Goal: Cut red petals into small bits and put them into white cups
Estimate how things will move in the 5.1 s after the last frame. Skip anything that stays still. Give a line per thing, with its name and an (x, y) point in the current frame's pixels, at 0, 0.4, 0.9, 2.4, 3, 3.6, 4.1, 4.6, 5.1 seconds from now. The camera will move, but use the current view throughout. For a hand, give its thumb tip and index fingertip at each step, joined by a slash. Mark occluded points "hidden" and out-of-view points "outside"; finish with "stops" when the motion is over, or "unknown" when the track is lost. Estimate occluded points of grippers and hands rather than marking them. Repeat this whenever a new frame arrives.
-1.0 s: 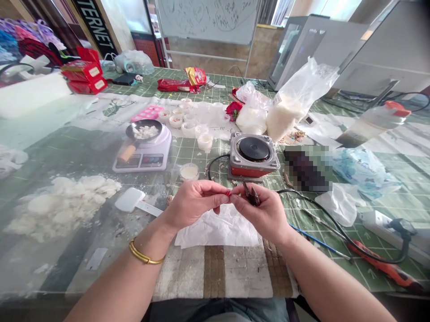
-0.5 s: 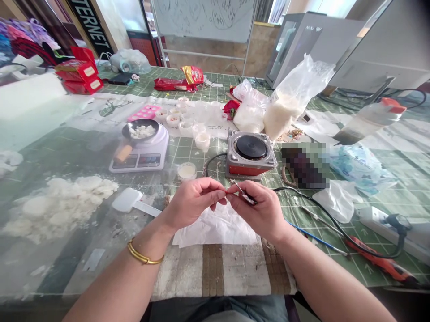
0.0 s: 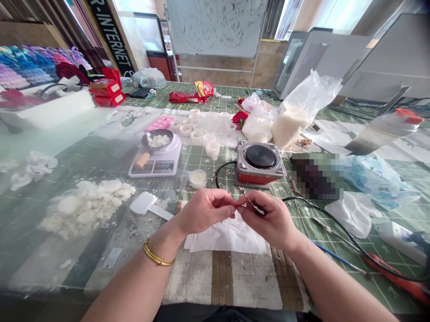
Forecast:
small metal thread snips: (254, 207) (257, 223) (259, 201) (245, 221) stops
red petal: (237, 204) (236, 213) (233, 210) (233, 218) (233, 219) (234, 219) (235, 220) (239, 217) (236, 219)
left hand: (236, 209)/(238, 209) (238, 214)/(236, 214) (232, 213)/(231, 212) (234, 221)/(231, 220) stops
right hand: (241, 209)/(240, 207) (243, 223)/(237, 216) (245, 213)/(243, 205) (239, 228)/(254, 233) stops

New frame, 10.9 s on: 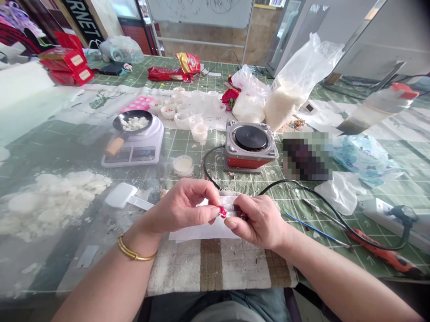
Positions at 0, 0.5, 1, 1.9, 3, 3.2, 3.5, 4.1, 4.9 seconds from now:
small metal thread snips: (237, 211) (236, 210) (237, 212) (237, 212) (227, 209) (226, 207) (240, 210) (305, 233) hidden
left hand: (220, 210)/(217, 214) (219, 212)/(216, 214) (219, 212)/(218, 215) (219, 210)/(216, 213) (215, 209)/(209, 214) (224, 210)/(225, 204) (218, 206)/(221, 207) (200, 194)/(194, 194) (183, 214)/(177, 210)
right hand: (227, 222)/(241, 220) (226, 219)/(241, 220) (227, 221)/(241, 220) (226, 222)/(240, 219) (228, 212)/(244, 209) (228, 213)/(243, 209) (243, 213)/(259, 213) (296, 214)/(291, 215) (243, 210)/(241, 190)

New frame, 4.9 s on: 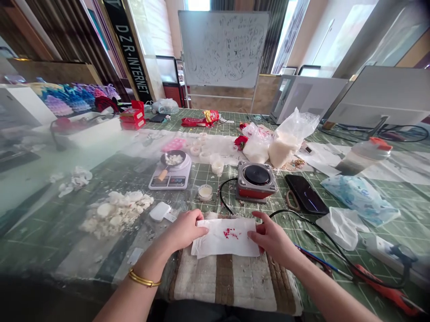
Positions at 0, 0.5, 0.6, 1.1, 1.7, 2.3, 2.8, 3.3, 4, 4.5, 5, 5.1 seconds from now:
flat white tissue sheet: (226, 237) (212, 206) (209, 200) (201, 181) (201, 186) (232, 245) stops
small cup of white wax: (205, 192) (205, 192) (205, 192) (205, 192) (205, 192) (205, 192) (206, 191) (236, 202) (231, 207) (238, 218) stops
blue paintbrush: (314, 258) (314, 258) (314, 258) (314, 258) (314, 258) (314, 258) (314, 258) (329, 258) (288, 212) (256, 177) (263, 185) (263, 188)
left hand: (206, 229)/(201, 226) (198, 196)/(190, 195) (197, 190)/(188, 189) (189, 183)/(185, 180) (191, 192)/(186, 190) (204, 202)/(194, 174) (212, 196)/(201, 175) (238, 213)/(234, 172) (232, 223)/(228, 180) (236, 235)/(236, 187) (239, 237)/(236, 187) (239, 237)/(237, 188)
right hand: (252, 232)/(250, 215) (236, 204)/(231, 186) (233, 198)/(228, 181) (221, 179)/(218, 164) (222, 191)/(221, 176) (294, 234)/(293, 232) (311, 258)/(304, 251) (325, 251)/(318, 253) unknown

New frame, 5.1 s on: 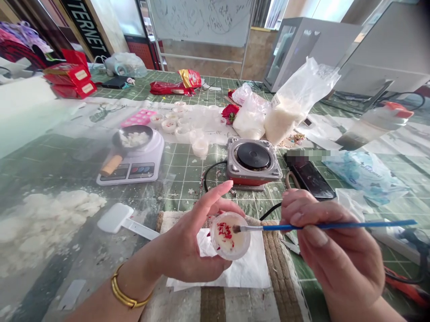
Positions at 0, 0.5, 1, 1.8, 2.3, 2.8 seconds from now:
blue paintbrush: (328, 225) (325, 238) (312, 239) (314, 244) (315, 234) (342, 227)
right hand: (308, 230)/(297, 225) (301, 240)/(289, 233) (287, 245)/(277, 234) (299, 250)/(287, 244) (291, 239)/(281, 231) (329, 231)/(315, 227)

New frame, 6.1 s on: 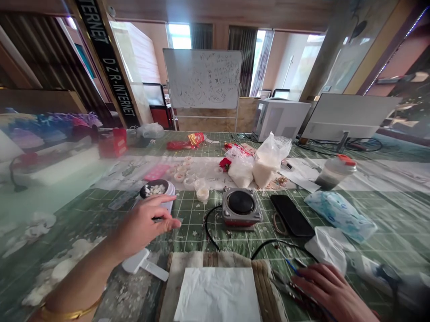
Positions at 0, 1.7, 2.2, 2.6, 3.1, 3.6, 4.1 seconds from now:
blue paintbrush: (296, 271) (288, 278) stops
small empty translucent cup: (200, 183) (194, 180) (199, 218) stops
left hand: (179, 221)/(168, 229) (193, 184)/(191, 181) (191, 224)/(196, 226) (147, 203)/(137, 215) (147, 202)/(148, 214) (151, 201)/(147, 215) (143, 199)/(142, 212)

